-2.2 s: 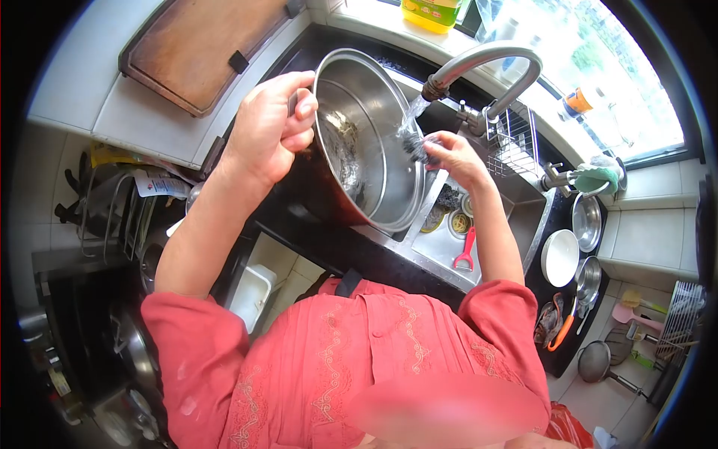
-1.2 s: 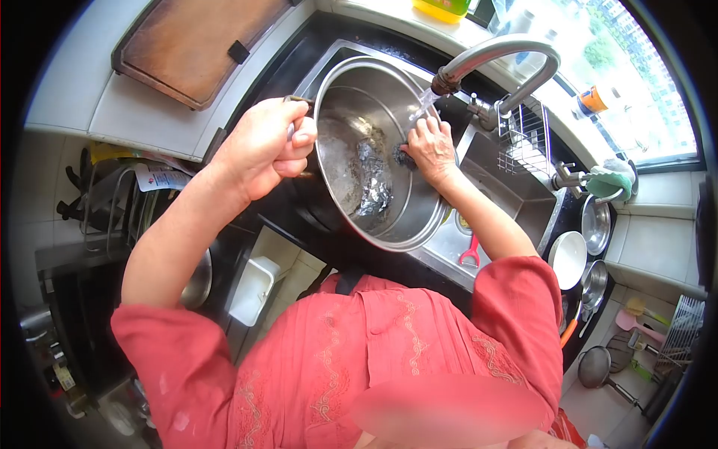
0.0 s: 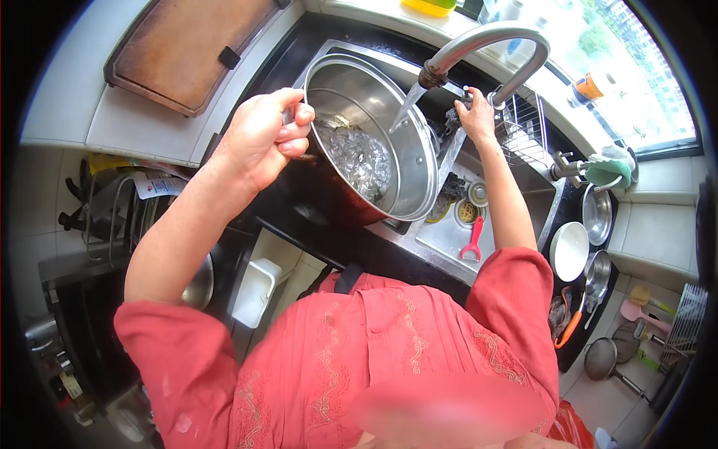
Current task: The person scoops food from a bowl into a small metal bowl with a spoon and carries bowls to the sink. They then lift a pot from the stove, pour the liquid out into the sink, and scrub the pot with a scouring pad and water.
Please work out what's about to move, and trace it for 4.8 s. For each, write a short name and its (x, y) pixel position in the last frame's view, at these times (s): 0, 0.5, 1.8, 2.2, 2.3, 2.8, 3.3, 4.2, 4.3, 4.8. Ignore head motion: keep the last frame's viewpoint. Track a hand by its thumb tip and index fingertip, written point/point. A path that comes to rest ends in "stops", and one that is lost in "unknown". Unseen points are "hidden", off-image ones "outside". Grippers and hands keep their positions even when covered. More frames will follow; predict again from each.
large steel pot: (359, 144) (359, 138) (311, 220) (286, 233) (277, 234) (272, 226) (281, 227) (260, 233) stops
steel wool scouring pad: (455, 113) (454, 110) (422, 189) (339, 207) (298, 191) (291, 166) (284, 143) (334, 255) (339, 265) hidden
left hand: (301, 92)/(301, 104) (306, 88)/(305, 96) (226, 247)/(225, 248) (229, 248)/(227, 247) (228, 248)/(229, 240) (226, 243)/(226, 228) stops
right hand: (456, 102)/(470, 89) (456, 89)/(465, 85) (409, 167)/(415, 179) (317, 197)/(335, 176) (299, 199)/(306, 183) (280, 211)/(277, 202) (279, 143)/(285, 133) (374, 225)/(378, 219) (339, 268)/(346, 261) (389, 235)/(388, 232)

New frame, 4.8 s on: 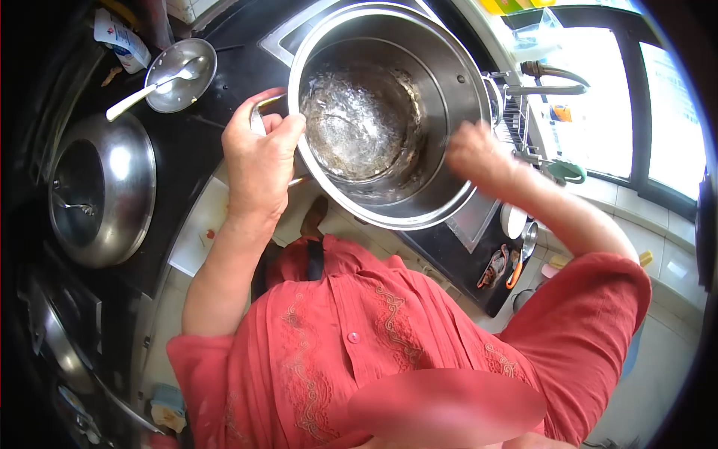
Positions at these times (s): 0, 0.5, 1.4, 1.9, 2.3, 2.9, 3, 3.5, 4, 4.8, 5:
large steel pot: (388, 117) (397, 116) (406, 123) (407, 125) (441, 142) (508, 179) (503, 184) (527, 183) (525, 169) (469, 187) (427, 175)
steel wool scouring pad: hidden hidden (317, 102) (477, 118) (480, 183) (463, 202) (453, 201) hidden hidden (485, 184) (489, 199)
left hand: (301, 119)/(288, 98) (311, 111)/(300, 90) (303, 96)/(290, 85) (305, 94)/(285, 82) (291, 96)/(296, 121) (581, 193)/(569, 198) (580, 210)/(568, 211) (565, 249)/(555, 241) (576, 242)/(570, 241) (369, 94)/(386, 151) (252, 114)/(281, 162)
right hand: (466, 165)/(463, 162) (365, 185)/(363, 183) (323, 101)/(327, 92) (491, 142)/(491, 133) (489, 188)/(491, 184) (464, 206)/(457, 200) (455, 204)/(447, 199) (475, 204)/(468, 203) (464, 200)/(450, 189) (498, 192)/(491, 184) (493, 201)/(487, 197)

